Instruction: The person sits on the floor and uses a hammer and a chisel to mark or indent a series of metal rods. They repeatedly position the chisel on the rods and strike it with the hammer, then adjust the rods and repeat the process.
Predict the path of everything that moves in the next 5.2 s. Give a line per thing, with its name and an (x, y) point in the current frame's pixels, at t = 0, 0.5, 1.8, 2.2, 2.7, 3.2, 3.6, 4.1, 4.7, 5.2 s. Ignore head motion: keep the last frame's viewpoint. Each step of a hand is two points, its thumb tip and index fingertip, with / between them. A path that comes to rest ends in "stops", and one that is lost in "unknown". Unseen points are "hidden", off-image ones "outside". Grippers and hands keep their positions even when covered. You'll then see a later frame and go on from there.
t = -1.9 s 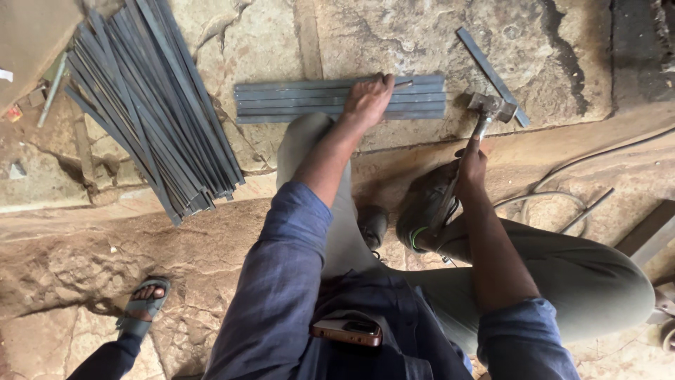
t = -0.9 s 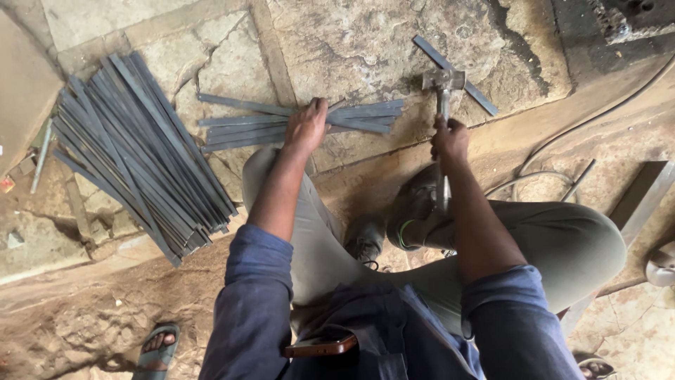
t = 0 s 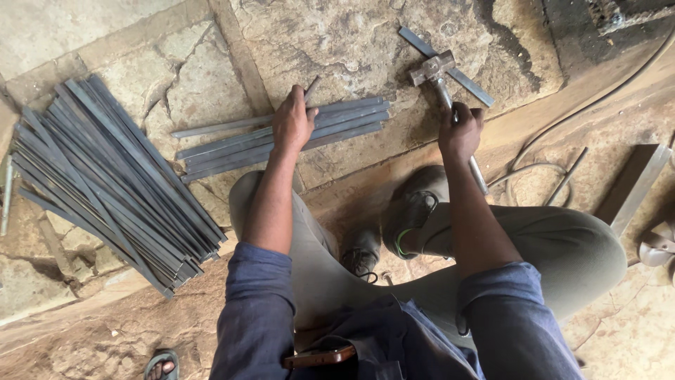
small pointed chisel: (310, 89) (322, 100) (337, 122) (336, 123) (334, 125) (337, 127) (337, 137) (342, 146) (336, 139) (332, 133)
left hand: (316, 109)/(301, 95) (325, 123)/(312, 102) (329, 127)/(325, 121) (321, 128)/(325, 117) (322, 129)/(324, 120) (331, 136)/(327, 125) (334, 153)/(330, 131) (335, 151)/(330, 135) (329, 143)/(331, 123) (334, 144)/(322, 114)

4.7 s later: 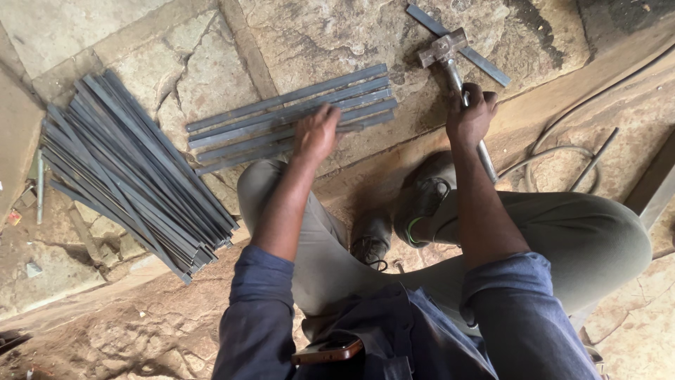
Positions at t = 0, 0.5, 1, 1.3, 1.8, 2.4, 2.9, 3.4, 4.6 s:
small pointed chisel: (341, 124) (336, 118) (351, 139) (341, 143) (325, 149) (325, 149) (325, 149) (325, 149) (453, 10)
set of five long flat metal strips: (292, 119) (291, 122) (296, 117) (290, 115) (292, 115) (293, 117) (291, 116) (289, 88) (289, 70)
left hand: (335, 129)/(336, 108) (339, 130)/(326, 99) (343, 138)/(343, 133) (334, 135)/(335, 125) (268, 151)/(257, 111) (281, 151)/(254, 109) (279, 147)/(252, 108) (275, 112)/(258, 69) (341, 69)/(290, 62)
right hand: (453, 94)/(464, 88) (454, 95)/(465, 86) (358, 98)/(360, 60) (336, 127)/(331, 88) (338, 132)/(338, 92) (338, 134)/(340, 86) (334, 126)/(348, 79) (335, 112)/(354, 72) (470, 29)/(473, 23)

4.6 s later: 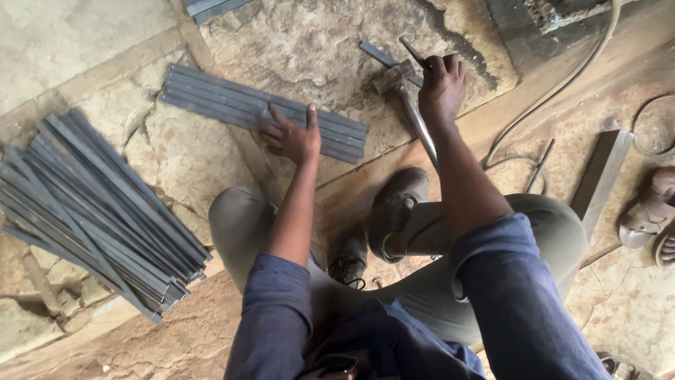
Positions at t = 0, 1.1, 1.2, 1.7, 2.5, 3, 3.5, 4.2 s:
hammer with metal handle: (413, 111) (444, 79) (445, 78) (459, 49) (465, 26) stops
small pointed chisel: (416, 54) (425, 37) outside stops
set of five long flat metal strips: (266, 112) (276, 122) (283, 121) (319, 113) (355, 125) (358, 123) (356, 127) (363, 126)
left hand: (315, 108)/(266, 105) (320, 125)/(286, 117) (330, 132)/(295, 122) (359, 147)/(335, 123) (352, 182)/(356, 148) (353, 176)/(355, 141) (349, 170)/(337, 141) (344, 155)/(341, 125)
right hand: (424, 68)/(426, 62) (418, 74)/(414, 42) (419, 68)/(418, 37) (431, 35)/(436, 3) (355, 97)/(344, 64) (362, 130)/(352, 89) (363, 132)/(361, 90) (371, 135)/(384, 95)

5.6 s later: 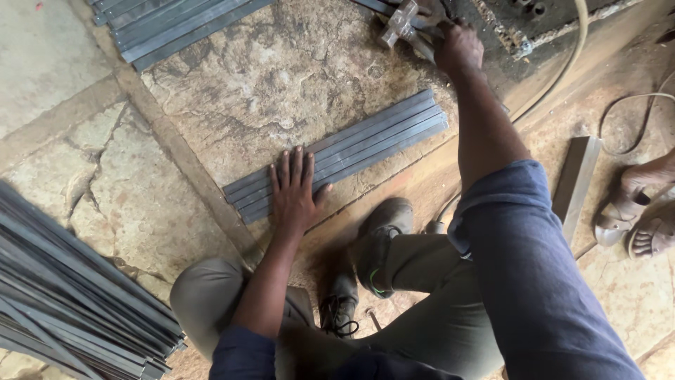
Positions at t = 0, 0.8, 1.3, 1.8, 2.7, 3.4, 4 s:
short flat metal strip: (406, 18) (419, 17) (484, 69) (466, 118) (464, 121) (441, 151) (411, 141)
set of five long flat metal strips: (335, 155) (335, 152) (331, 151) (335, 139) (340, 142) (347, 137) (349, 138)
left hand: (329, 184)/(308, 151) (326, 182)/(304, 149) (323, 180)/(301, 145) (258, 186)/(212, 182) (255, 191)/(221, 182) (343, 167)/(316, 135) (342, 164)/(319, 134)
right hand: (434, 40)/(436, 29) (444, 35)/(447, 29) (495, 123)/(487, 105) (465, 145)/(462, 125) (466, 147)/(461, 126) (452, 177)/(452, 156) (427, 168)/(424, 149)

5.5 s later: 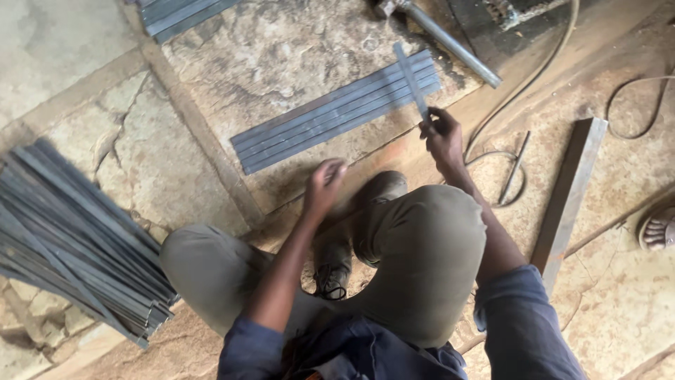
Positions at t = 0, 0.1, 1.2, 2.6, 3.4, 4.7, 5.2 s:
hammer with metal handle: (429, 26) (429, 26) (429, 26) (429, 26) (400, 20) hidden hidden
small pointed chisel: outside outside outside (347, 84) (184, 157) hidden hidden
short flat metal strip: (413, 87) (422, 80) (452, 80) (435, 101) stops
left hand: (343, 170)/(341, 163) (332, 176)/(331, 171) (319, 206)/(319, 201) (351, 112)/(329, 86) (186, 151)/(173, 151) (125, 256)/(121, 251) (137, 260)/(133, 256)
right hand: (420, 124)/(424, 111) (429, 119)/(433, 106) (453, 80)/(464, 69) (359, 61)/(354, 62) (419, 41)/(422, 30) unknown

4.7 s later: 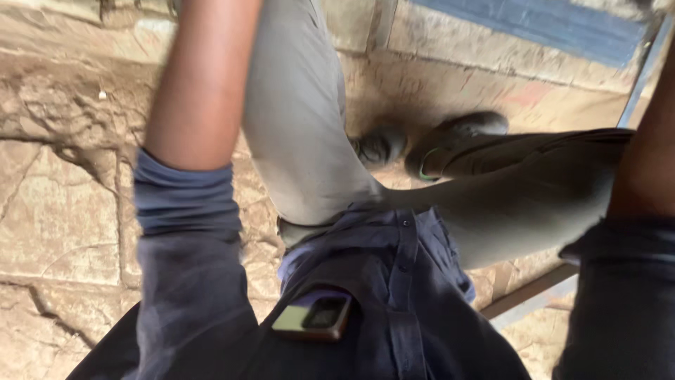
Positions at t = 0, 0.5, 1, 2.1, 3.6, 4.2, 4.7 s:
hammer with metal handle: hidden hidden (570, 91) (508, 62) (543, 47) (505, 52) (505, 51)
small pointed chisel: hidden hidden hidden hidden (343, 1) outside outside
left hand: outside (286, 7)/outside (292, 7)/outside outside (350, 9)/outside outside outside

